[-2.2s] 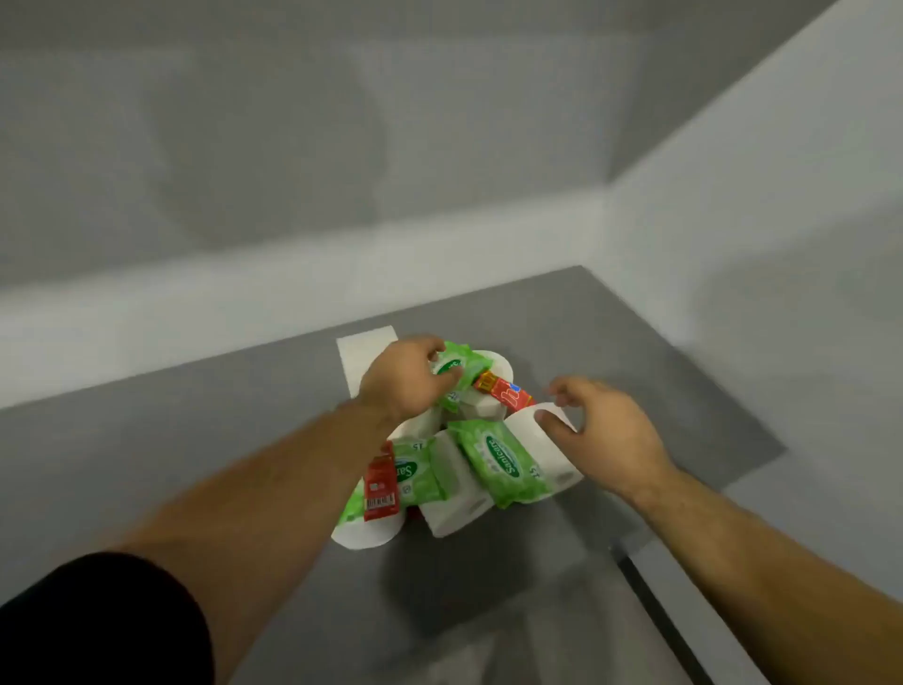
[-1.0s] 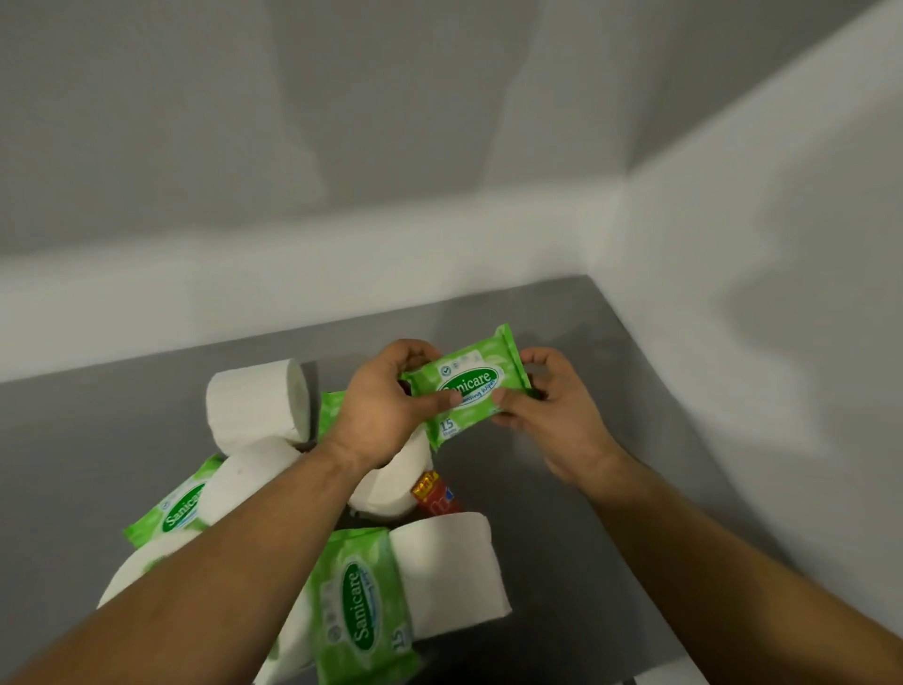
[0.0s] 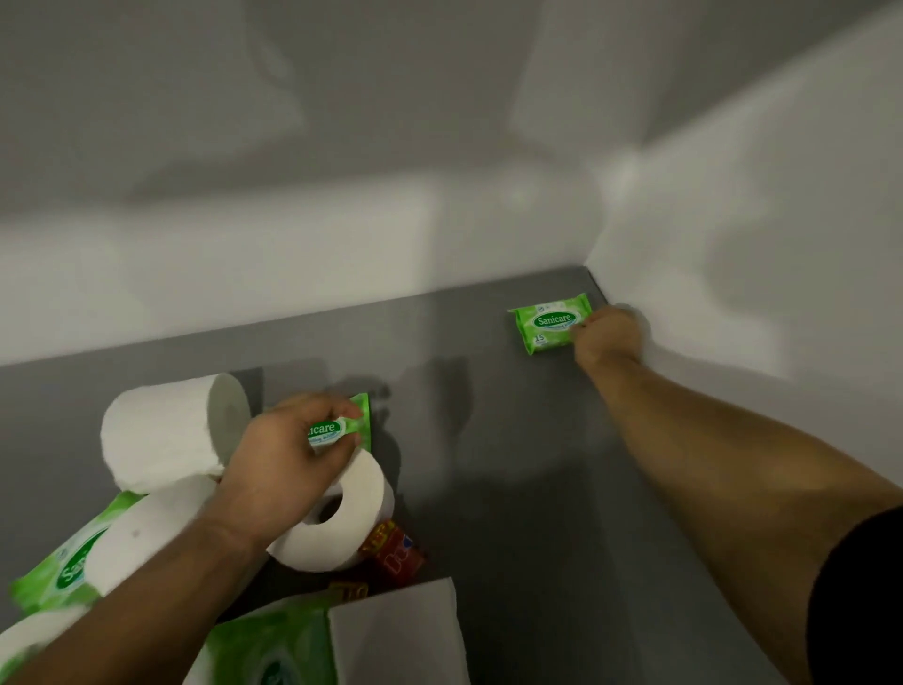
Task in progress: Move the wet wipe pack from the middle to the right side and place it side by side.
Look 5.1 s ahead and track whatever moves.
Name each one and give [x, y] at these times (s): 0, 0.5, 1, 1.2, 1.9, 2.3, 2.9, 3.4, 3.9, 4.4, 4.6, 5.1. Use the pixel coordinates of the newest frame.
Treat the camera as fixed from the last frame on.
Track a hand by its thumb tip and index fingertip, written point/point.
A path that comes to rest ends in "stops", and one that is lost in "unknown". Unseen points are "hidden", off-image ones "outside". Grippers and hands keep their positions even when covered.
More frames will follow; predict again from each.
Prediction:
white toilet paper roll: [399, 638] [399, 638] [399, 638] [399, 638] [399, 638] [399, 638] [414, 610] [198, 500] [6, 419] [57, 355] [106, 358] [113, 359]
red candy wrapper: [394, 551] [394, 551] [457, 502] [595, 508] [685, 544] [698, 540] stops
left hand: [354, 443]/[361, 421] [355, 480]/[362, 468] [329, 547]/[335, 501] [331, 544]/[341, 496] [337, 544]/[345, 484] [316, 558]/[331, 519] [204, 597]/[222, 554] [127, 617]/[138, 438] outside [74, 392]/[25, 326] [117, 398]/[62, 337] [85, 412]/[66, 415]
right hand: [578, 318]/[593, 322] [425, 508]/[421, 492] [465, 509]/[457, 500] [613, 518]/[603, 493] [710, 560]/[702, 543] [560, 577]/[563, 556] [386, 610]/[446, 557] [142, 575]/[265, 432] outside/[58, 394] [56, 556]/[160, 449] [94, 553]/[162, 457] [132, 542]/[191, 465]

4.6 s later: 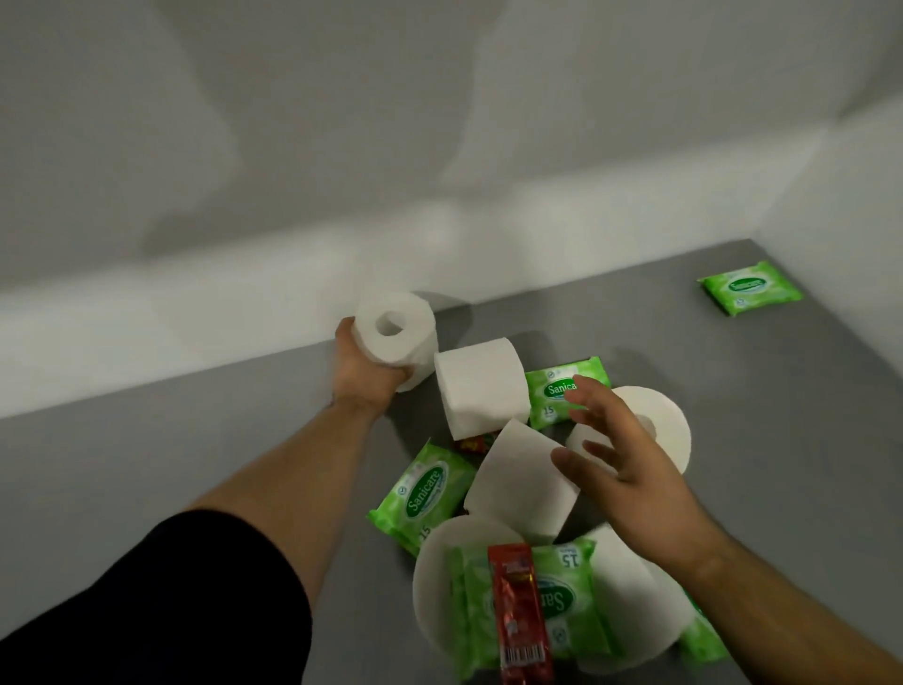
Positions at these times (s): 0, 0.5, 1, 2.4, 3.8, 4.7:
green wet wipe pack: [703, 638] [703, 638] [703, 638] [703, 638] [759, 565] [816, 333]
white toilet paper roll: [483, 387] [483, 387] [484, 382] [473, 319] stops
left hand: [416, 367]/[363, 320] [419, 374]/[392, 379] [471, 383]/[468, 381] [445, 391]/[450, 394] [690, 467]/[691, 446] [682, 424]/[680, 407]
right hand: [559, 452]/[574, 383] [584, 443]/[590, 391] [574, 399]/[581, 357] [458, 359]/[482, 281] [747, 557]/[753, 541] [807, 338]/[806, 340]

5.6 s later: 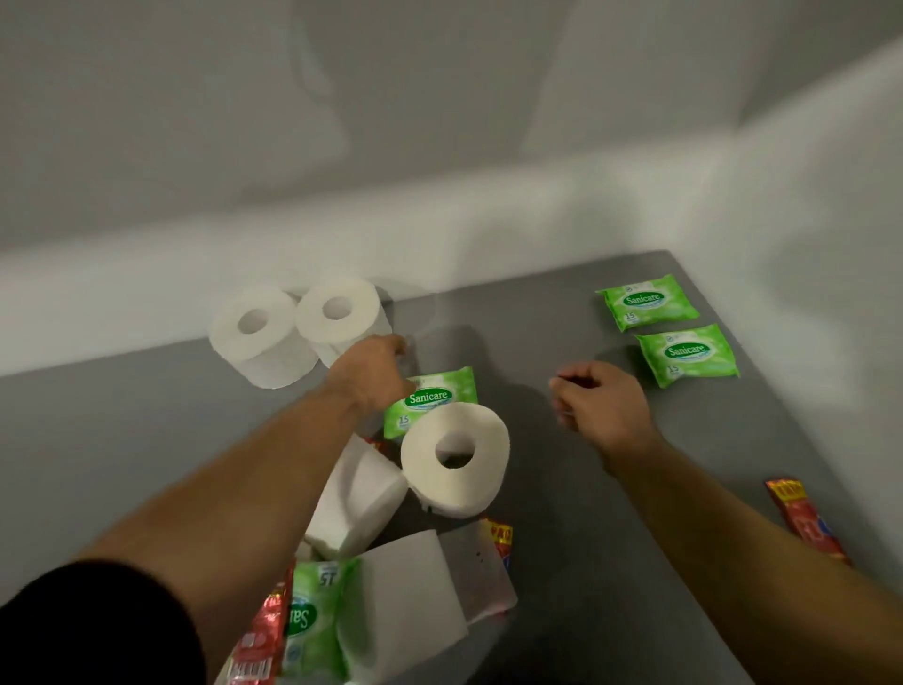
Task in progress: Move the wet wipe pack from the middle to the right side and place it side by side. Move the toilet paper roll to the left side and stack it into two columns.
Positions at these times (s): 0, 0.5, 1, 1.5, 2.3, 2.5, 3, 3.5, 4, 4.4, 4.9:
green wet wipe pack: [430, 398] [437, 390] [503, 325] [556, 318] stops
white toilet paper roll: [456, 458] [456, 458] [456, 458] [456, 458] [456, 455] [463, 441] [298, 349] [228, 274] [245, 292] stops
red candy wrapper: [262, 634] [262, 634] [262, 634] [262, 634] [262, 634] [262, 634] [262, 634] [262, 634] [262, 634] [262, 634] [258, 614]
left hand: [414, 389]/[401, 354] [424, 410]/[412, 379] [490, 341]/[475, 310] [449, 360]/[443, 344] [360, 418]/[361, 417] [338, 444]/[339, 404] [278, 421]/[233, 326] [216, 300]/[167, 252] [243, 348]/[202, 300] [256, 504]/[264, 484] [263, 594]/[269, 554]
right hand: [555, 383]/[557, 379] [523, 381]/[534, 365] [544, 324]/[549, 304] [600, 315]/[589, 317] [440, 527]/[456, 433] [437, 490]/[465, 422] [220, 405]/[277, 337] [251, 438]/[293, 388] [273, 466]/[285, 425] [309, 511]/[315, 483] [329, 568]/[320, 541]

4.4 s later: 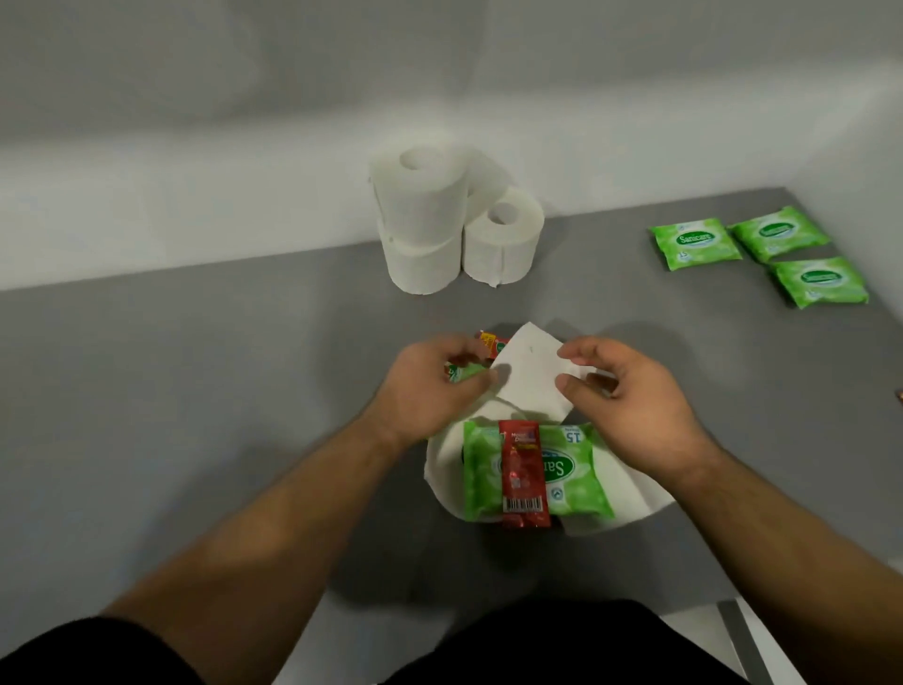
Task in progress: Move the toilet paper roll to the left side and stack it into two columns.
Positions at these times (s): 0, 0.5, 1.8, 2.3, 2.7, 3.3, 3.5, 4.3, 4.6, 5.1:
green wet wipe pack: [536, 469] [536, 469] [536, 469] [536, 469] [536, 469] [536, 469] [536, 469] [722, 351] [775, 304] [723, 294]
red candy wrapper: [523, 473] [522, 461] [901, 424] [878, 418] stops
left hand: [502, 371]/[491, 359] [533, 442]/[518, 414] [788, 387]/[786, 382] [727, 394]/[728, 390] [665, 376]/[679, 369] [501, 418]/[510, 395] [535, 495]/[495, 420] [714, 348]/[715, 259] [781, 286]/[750, 213] [681, 316]/[666, 274]
right hand: [559, 377]/[561, 353] [607, 417]/[601, 392] outside outside/[883, 427] [823, 435]/[820, 429] [584, 469]/[573, 410] [572, 417]/[568, 385] [752, 337]/[766, 270] [817, 299]/[829, 254] [751, 308]/[763, 304]

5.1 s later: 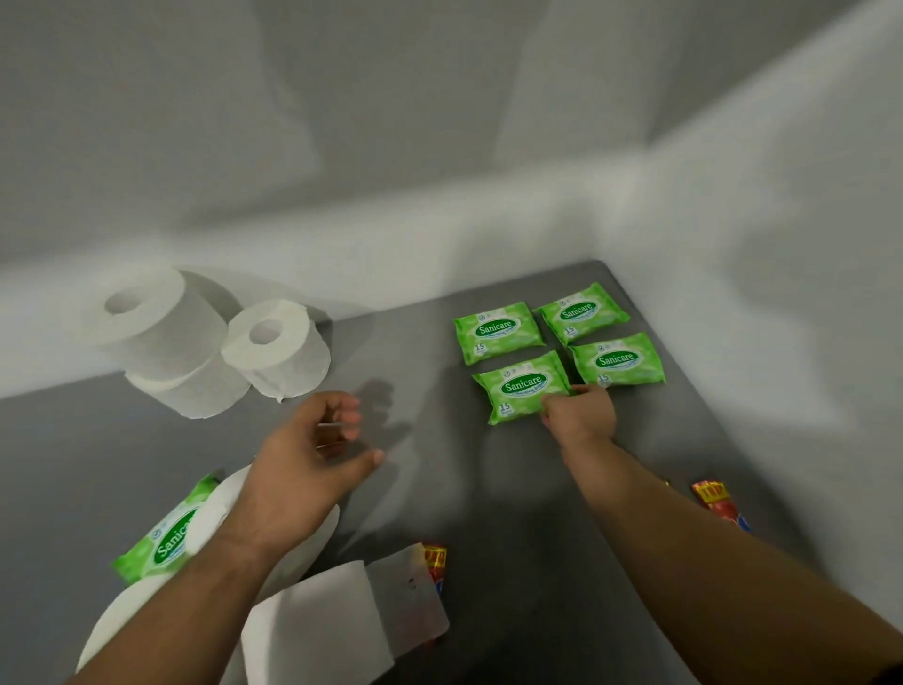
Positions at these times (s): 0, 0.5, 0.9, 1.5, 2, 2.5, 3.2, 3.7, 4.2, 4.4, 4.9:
white toilet paper roll: [317, 628] [317, 628] [320, 639] [274, 585] [151, 430] [194, 320] [184, 308] [107, 334] stops
white toilet paper roll: [261, 525] [261, 525] [261, 525] [261, 525] [261, 525] [261, 525] [261, 525] [247, 524] [218, 473] [128, 445] [16, 262]
left hand: [379, 456]/[362, 410] [291, 483]/[276, 453] [198, 527]/[192, 502] [107, 598]/[185, 563] [84, 443]/[157, 374] [175, 332]/[187, 298] [123, 467]/[138, 440] [130, 523]/[135, 500] [112, 505]/[104, 484] [43, 453]/[87, 387] [3, 281]/outside
right hand: [545, 401]/[562, 393] [520, 402]/[541, 409] [237, 677]/[338, 579] [205, 653]/[309, 551] [160, 447]/[217, 380] [208, 360]/[246, 270] [212, 343]/[261, 257] [185, 574]/[263, 472] [163, 523]/[230, 438] [57, 514]/[111, 401] [150, 504]/[193, 421]

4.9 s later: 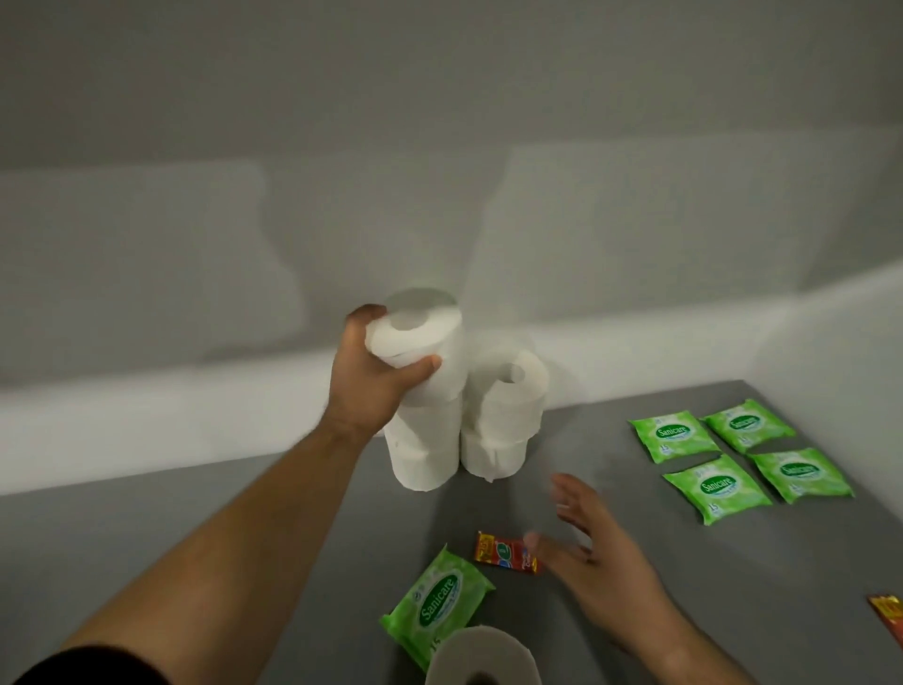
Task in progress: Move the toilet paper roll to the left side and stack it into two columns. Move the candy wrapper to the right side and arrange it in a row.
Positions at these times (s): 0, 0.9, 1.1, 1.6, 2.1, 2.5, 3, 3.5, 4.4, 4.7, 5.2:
green wet wipe pack: [439, 603] [439, 603] [439, 603] [439, 603] [439, 603] [439, 603] [439, 603] [444, 602] [514, 603] [692, 611] [809, 534]
white toilet paper roll: [483, 661] [483, 661] [483, 661] [492, 674] [539, 490] [532, 356] [499, 342] stops
left hand: [438, 362]/[387, 311] [451, 493]/[396, 429] [463, 675]/[439, 561] outside/[450, 625] [540, 517]/[497, 447] [485, 484]/[459, 441] [452, 559]/[417, 504] [450, 583]/[425, 524] [504, 620]/[488, 588] [676, 633]/[654, 592] [714, 601]/[686, 559]
right hand: [524, 546]/[549, 479] [530, 611]/[547, 548] [558, 645]/[564, 591] outside/[567, 608] [529, 544]/[565, 440] [521, 382]/[570, 315] [480, 364]/[526, 306] [497, 429]/[557, 358] [603, 682]/[612, 623] [712, 619]/[725, 587] [829, 540]/[839, 517]

